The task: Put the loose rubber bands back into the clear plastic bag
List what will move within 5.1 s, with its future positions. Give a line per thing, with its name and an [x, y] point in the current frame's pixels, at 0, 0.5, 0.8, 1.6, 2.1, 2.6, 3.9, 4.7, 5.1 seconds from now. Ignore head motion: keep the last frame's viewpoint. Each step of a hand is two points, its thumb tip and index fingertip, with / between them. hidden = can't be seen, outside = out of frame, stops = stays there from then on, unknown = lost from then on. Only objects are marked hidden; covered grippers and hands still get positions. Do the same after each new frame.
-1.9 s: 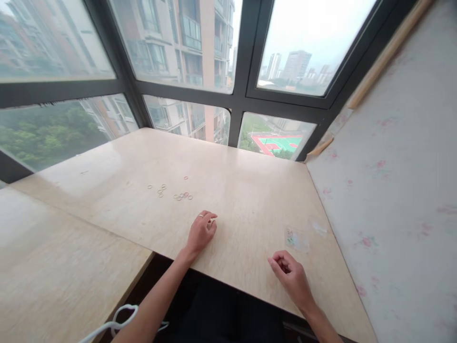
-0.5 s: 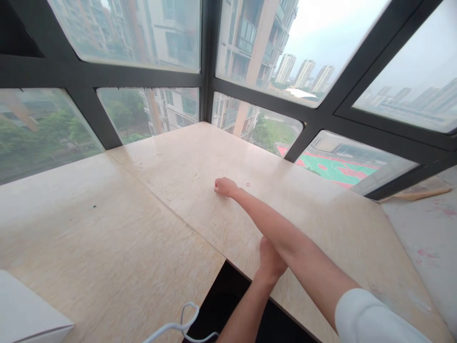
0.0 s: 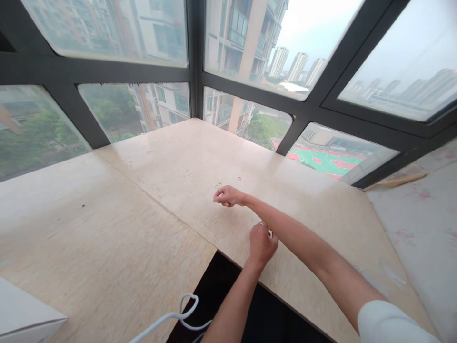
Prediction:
yellowish rubber band: [214, 200] [291, 223] [353, 260] [377, 269] hidden hidden hidden hidden hidden
pale yellow rubber band: [234, 194] [234, 194] [234, 194] [234, 194] [234, 194] [234, 194] hidden [242, 198] [313, 206]
left hand: [271, 233]/[273, 236] [270, 228]/[274, 228] [273, 227]/[275, 226] [276, 230]/[274, 227] [274, 233]/[275, 233] [271, 228]/[271, 224] [237, 196]/[237, 198] [242, 199]/[242, 200] [317, 206]/[310, 206]
right hand: [215, 202]/[217, 202] [295, 229]/[293, 227] [361, 262]/[356, 262] [398, 296]/[388, 293] [354, 303]/[345, 299] [355, 298]/[345, 294] [357, 300]/[343, 294] [352, 298]/[340, 294] [353, 296]/[340, 292]

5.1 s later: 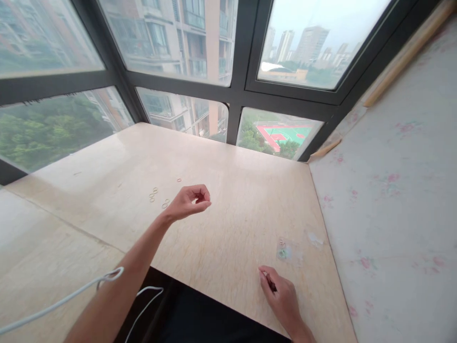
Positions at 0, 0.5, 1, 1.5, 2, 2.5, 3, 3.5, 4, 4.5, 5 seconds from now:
pale yellow rubber band: [211, 203] [285, 237] [289, 247] hidden hidden hidden hidden hidden hidden hidden hidden
red rubber band: [177, 200] [177, 200] [177, 200] [177, 200] [177, 200] [177, 200] [177, 200] [177, 202] [183, 201] [247, 222] [310, 252]
left hand: [210, 204]/[206, 205] [278, 237]/[276, 239] [283, 248]/[286, 251] [252, 239]/[255, 238] [220, 245]/[223, 244] [217, 244]/[222, 242] [218, 247]/[223, 244] [218, 248]/[223, 244] [218, 247]/[223, 244] [220, 245]/[223, 243] [223, 245]/[223, 243]
right hand: [263, 275]/[259, 273] [265, 272]/[260, 269] [267, 274]/[261, 271] [266, 274]/[260, 273] [255, 266]/[252, 267] [198, 207]/[197, 207] [181, 202]/[180, 200] [179, 202]/[179, 202] [182, 200]/[185, 201] [245, 221]/[248, 222] [309, 248]/[310, 250]

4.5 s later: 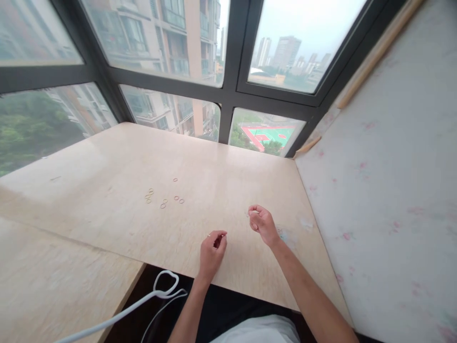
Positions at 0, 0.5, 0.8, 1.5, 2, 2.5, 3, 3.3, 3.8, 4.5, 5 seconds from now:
red rubber band: [249, 212] [304, 234] hidden hidden hidden hidden hidden hidden hidden hidden hidden
olive rubber band: [163, 206] [163, 206] [163, 206] [163, 206] hidden hidden hidden hidden [172, 210] [270, 216] [294, 232]
left hand: [224, 237]/[227, 236] [228, 236]/[227, 235] [228, 237]/[226, 235] [178, 221]/[176, 217] [162, 208]/[163, 207] [163, 206]/[165, 208] [165, 207]/[165, 208] [162, 210]/[164, 213] [171, 209]/[170, 210] [271, 220]/[266, 221] [290, 233]/[293, 235]
right hand: [248, 212]/[250, 213] [303, 230]/[304, 232] [305, 235]/[303, 231] [295, 254]/[292, 251] stops

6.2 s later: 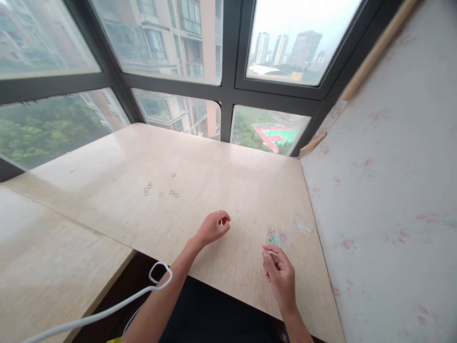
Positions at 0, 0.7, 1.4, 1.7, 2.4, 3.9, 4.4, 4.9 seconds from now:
dark brown rubber band: [176, 195] [176, 195] [176, 195] [174, 201] [174, 203] [286, 234] [281, 236] hidden
left hand: [226, 224]/[229, 224] [223, 231]/[222, 234] [223, 231]/[222, 234] [223, 229]/[222, 231] [219, 225]/[220, 229] [220, 219]/[222, 219] stops
right hand: [265, 253]/[263, 250] [174, 196]/[173, 194] [175, 200]/[179, 199] [177, 200]/[179, 203] [177, 205]/[177, 205] [287, 232]/[292, 237] [285, 233]/[289, 237] [292, 241]/[295, 246]

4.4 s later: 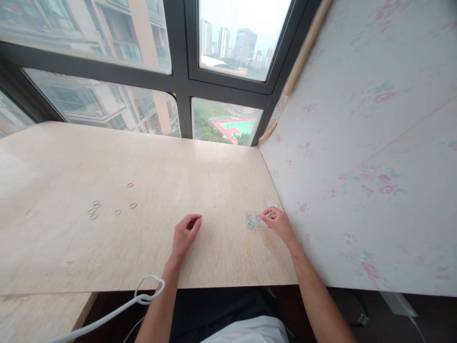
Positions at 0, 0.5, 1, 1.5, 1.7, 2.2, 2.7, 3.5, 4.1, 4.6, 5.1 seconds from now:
red rubber band: [134, 205] [134, 205] [134, 205] [134, 205] [134, 205] [134, 212] [180, 194] [257, 208] [261, 214] [261, 215] hidden
left hand: [201, 220]/[201, 219] [200, 220]/[202, 219] [191, 217]/[193, 216] [128, 204]/[128, 199] [129, 206]/[128, 207] [130, 212]/[131, 214] [180, 196]/[177, 199] [256, 208]/[257, 208] [259, 212]/[263, 215] [255, 210]/[259, 212] [221, 212]/[225, 213]
right hand: [261, 214]/[264, 217] [267, 220]/[270, 223] [265, 235]/[265, 235] [270, 232]/[269, 232] [270, 231]/[269, 231] [271, 230]/[269, 230] [270, 229]/[269, 230] [273, 227]/[270, 229] stops

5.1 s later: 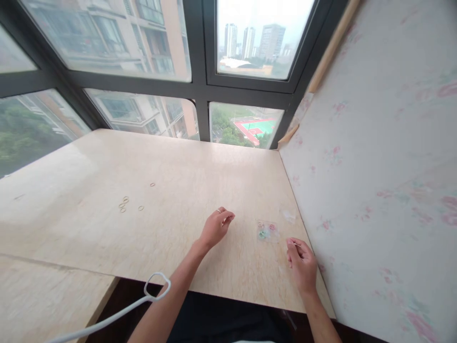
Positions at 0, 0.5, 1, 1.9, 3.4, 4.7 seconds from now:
red rubber band: [152, 185] [152, 185] [152, 185] [166, 197] [271, 228] hidden
left hand: [231, 218]/[235, 219] [223, 221]/[228, 222] [220, 221]/[223, 219] [217, 220]/[219, 224] [219, 213]/[221, 213] [143, 207]/[145, 206]
right hand: [289, 242]/[287, 243] [204, 194]/[205, 194] [156, 190]/[156, 184] [166, 197]/[168, 197] [281, 227]/[281, 228] unknown

